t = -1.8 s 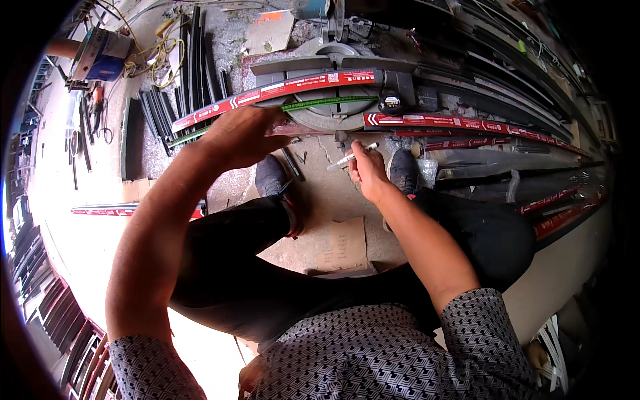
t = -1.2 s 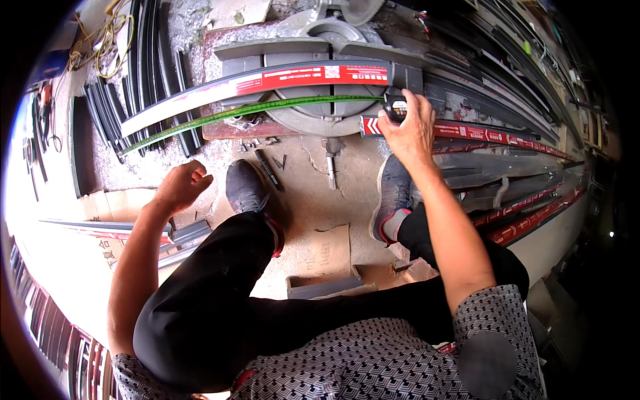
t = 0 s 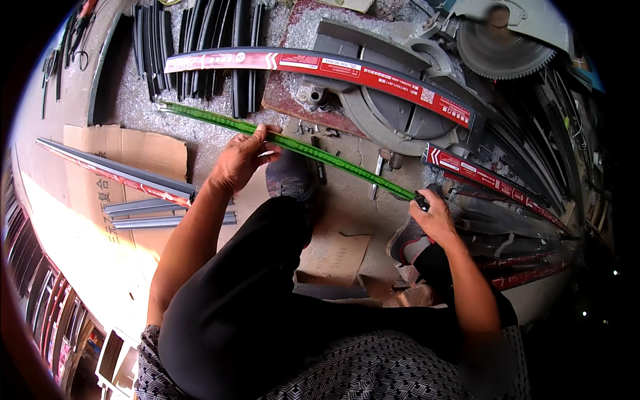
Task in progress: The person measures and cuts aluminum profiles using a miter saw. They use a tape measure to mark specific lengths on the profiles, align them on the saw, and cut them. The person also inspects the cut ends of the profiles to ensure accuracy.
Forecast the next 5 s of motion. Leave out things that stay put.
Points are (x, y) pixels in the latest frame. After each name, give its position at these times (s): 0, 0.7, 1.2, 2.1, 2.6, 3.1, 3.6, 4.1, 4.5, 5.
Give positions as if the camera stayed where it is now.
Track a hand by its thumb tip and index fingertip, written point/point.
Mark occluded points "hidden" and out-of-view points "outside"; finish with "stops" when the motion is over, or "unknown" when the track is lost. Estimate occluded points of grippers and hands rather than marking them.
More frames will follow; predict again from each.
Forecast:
grey aluminum profile with red label: (325, 66) (325, 66) (325, 66) (308, 74) (343, 124) (380, 135) (437, 152) (392, 117) (392, 119) (386, 121)
black tape measure with green blade: (422, 202) (390, 192) (393, 192) (390, 197) stops
left hand: (267, 131)/(281, 135) (316, 181)/(320, 180) (268, 97)/(266, 69) (263, 66)/(270, 59) (319, 117)/(321, 109) (344, 132)/(339, 120) (390, 152)/(384, 138) (402, 161)/(391, 147) (401, 164)/(389, 156) (397, 158)/(389, 145)
right hand: (414, 203)/(417, 195) (381, 193)/(386, 189) (386, 195)/(397, 181) (358, 149)/(364, 142) (428, 124)/(411, 114) (479, 152)/(471, 146) (491, 162)/(486, 155) stops

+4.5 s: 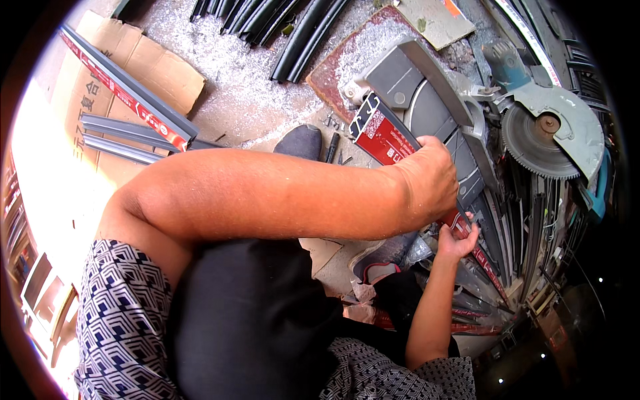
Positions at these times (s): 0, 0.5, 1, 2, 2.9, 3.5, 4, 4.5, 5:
grey aluminum profile with red label: (408, 150) (402, 149) (447, 205) (434, 186) (441, 210) (440, 175) (440, 184) (441, 189) (441, 192)
left hand: (426, 199)/(417, 187) (424, 192)/(421, 177) (425, 214)/(422, 180) (417, 176)/(412, 163) (436, 193)/(445, 164) (454, 162)/(445, 138) (442, 171)/(438, 148) (437, 186)/(446, 155) (439, 193)/(449, 161)
right hand: (474, 222)/(471, 215) (476, 225)/(474, 218) (489, 232)/(485, 226) (476, 223)/(459, 223) (432, 228)/(448, 203) (437, 250)/(442, 235) (437, 259)/(442, 231) (435, 252)/(444, 224) (434, 252)/(444, 222)

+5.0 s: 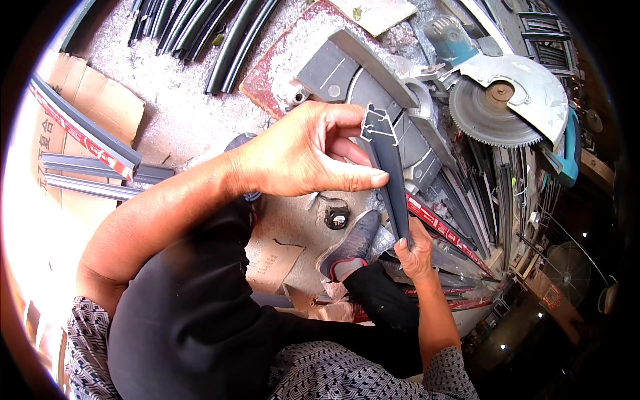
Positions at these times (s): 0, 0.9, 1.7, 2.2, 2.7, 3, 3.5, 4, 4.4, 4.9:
grey aluminum profile with red label: (393, 180) (389, 183) (389, 183) (387, 188) (386, 199) (387, 194) (382, 188) (381, 181) (385, 186) (385, 187)
left hand: (376, 183)/(386, 147) (374, 190)/(389, 153) (373, 194)/(389, 155) (367, 202)/(386, 159) (363, 220)/(393, 171) (368, 227)/(398, 155) (377, 214)/(384, 151) (373, 204)/(380, 144) (374, 213)/(384, 154) (373, 220)/(386, 156)
right hand: (394, 241)/(401, 209) (390, 243)/(401, 204) (389, 244)/(403, 204) (385, 233)/(399, 212) (389, 232)/(402, 219) (389, 232)/(402, 217) (383, 238)/(394, 217) (378, 238)/(392, 214) (386, 242)/(395, 198) (385, 240)/(399, 201)

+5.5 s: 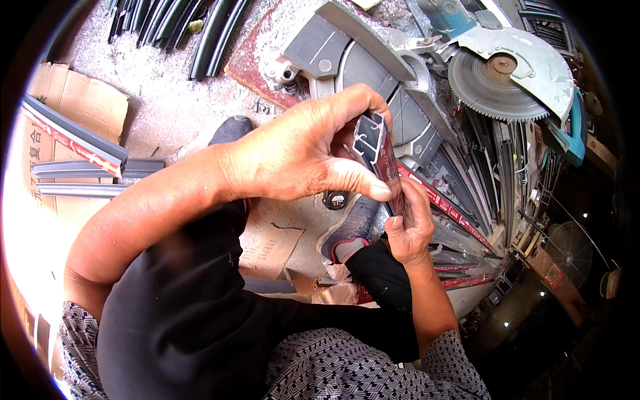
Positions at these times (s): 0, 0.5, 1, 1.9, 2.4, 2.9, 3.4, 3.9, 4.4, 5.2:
grey aluminum profile with red label: (385, 165) (387, 166) (387, 165) (387, 164) (380, 145) (385, 142) (384, 140) (381, 139) stops
left hand: (371, 199)/(384, 132) (370, 197)/(384, 130) (370, 194)/(384, 131) (372, 190)/(385, 129) (378, 169)/(383, 118) (379, 132)/(361, 103) (387, 125)/(376, 71) (381, 118)/(370, 68) (378, 112)/(367, 66) (374, 115)/(362, 75)
right hand: (389, 220)/(400, 180) (392, 221)/(400, 180) (393, 219)/(400, 180) (392, 217)/(400, 179) (393, 206)/(399, 169) (377, 177)/(388, 149) (375, 171)/(381, 144) (385, 169)/(380, 146) (402, 163)/(378, 152) unknown

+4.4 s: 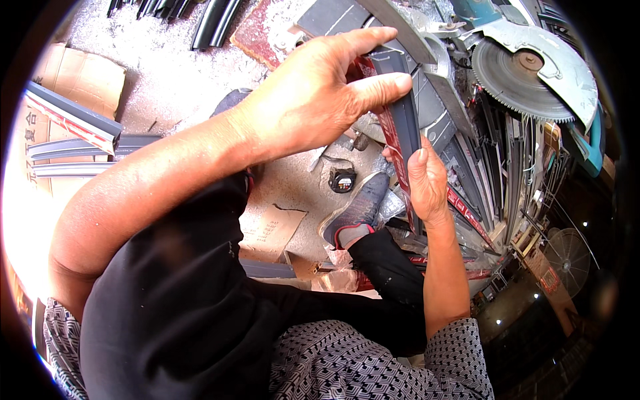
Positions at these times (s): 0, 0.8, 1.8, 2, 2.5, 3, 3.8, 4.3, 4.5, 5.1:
grey aluminum profile with red label: (402, 122) (401, 120) (400, 123) (398, 123) (391, 115) (366, 111) (394, 135) (391, 116) (378, 106) (350, 69)
left hand: (406, 90)/(393, 41) (402, 92)/(387, 50) (400, 89)/(393, 45) (399, 90)/(393, 45) (399, 89)/(387, 48) (379, 80)/(360, 55) (266, 93)/(276, 70) (203, 60)/(215, 50) (184, 49)/(192, 41) (243, 30)/(264, 13)

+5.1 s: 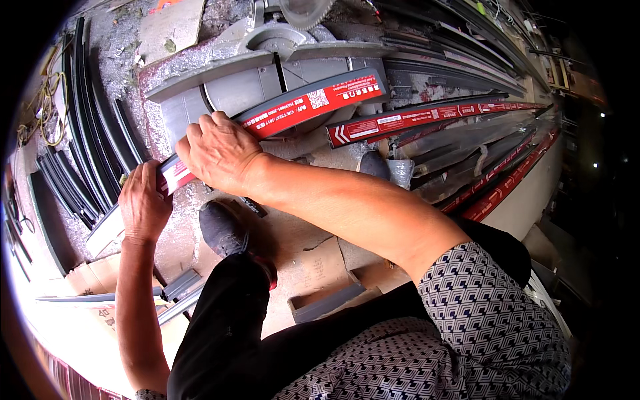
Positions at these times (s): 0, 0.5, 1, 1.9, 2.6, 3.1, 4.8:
grey aluminum profile with red label: (240, 128) (195, 130) (180, 120) (175, 113) (173, 112) (174, 113) (167, 121)
miter saw head with teal handle: (305, 10) (305, 10) (305, 10) (305, 10) (305, 10) (305, 10) (350, 47)
left hand: (160, 183)/(156, 165) (130, 168)/(130, 155) (120, 154)/(122, 138) (113, 145)/(115, 131) (152, 125)/(151, 111) (150, 125)/(149, 116) (154, 121)/(149, 103)
right hand: (194, 154)/(200, 146) (203, 146)/(198, 110) (252, 108)/(267, 117) (269, 83)/(262, 103) (268, 83)/(261, 102) (268, 82)/(260, 102) (464, 4)/outside

